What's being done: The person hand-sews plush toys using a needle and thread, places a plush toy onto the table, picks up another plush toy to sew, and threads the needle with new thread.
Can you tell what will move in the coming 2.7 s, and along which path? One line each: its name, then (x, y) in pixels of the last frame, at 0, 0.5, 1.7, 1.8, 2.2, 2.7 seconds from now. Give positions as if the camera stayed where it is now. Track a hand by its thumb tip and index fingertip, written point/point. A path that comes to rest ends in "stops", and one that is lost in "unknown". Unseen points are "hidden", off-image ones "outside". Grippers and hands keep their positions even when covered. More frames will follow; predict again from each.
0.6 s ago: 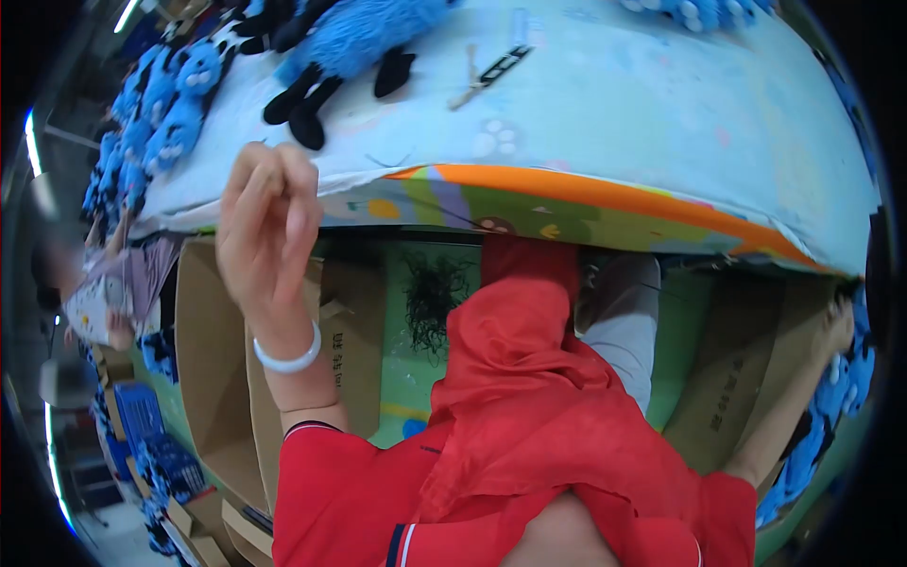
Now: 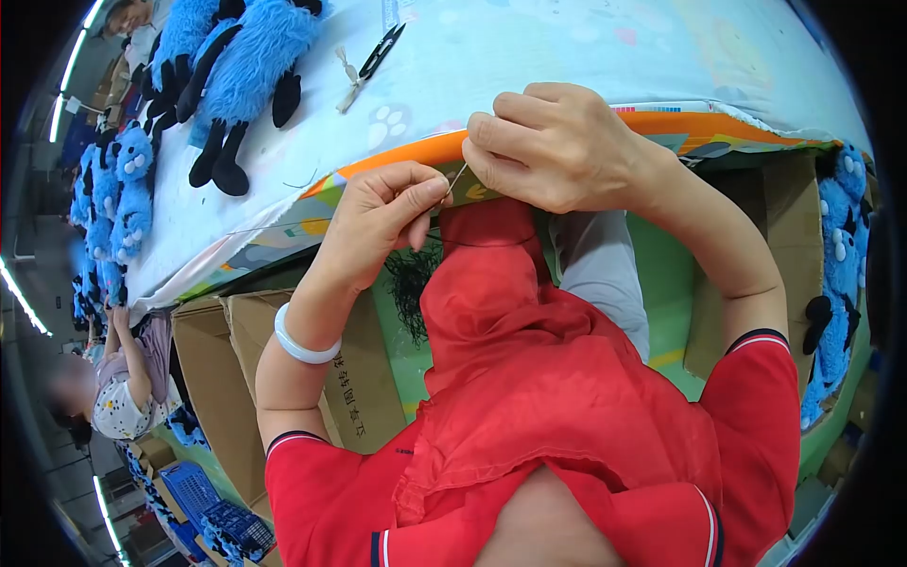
black thread snips: (377, 55) (377, 55) (377, 55) (377, 55) (372, 74) (377, 81)
long black thread: (475, 245) (436, 229) (626, 93) (626, 120) (612, 111) (597, 117)
left hand: (434, 186)/(443, 196) (433, 180)/(440, 184) (281, 204)/(290, 206) (276, 221)/(285, 225) (293, 215)/(302, 223) (293, 206)/(299, 219)
right hand: (493, 147)/(485, 143) (449, 192)/(440, 190) (415, 33)/(433, 36) (363, 48)/(387, 44) (374, 68)/(392, 58) (384, 81)/(384, 81)

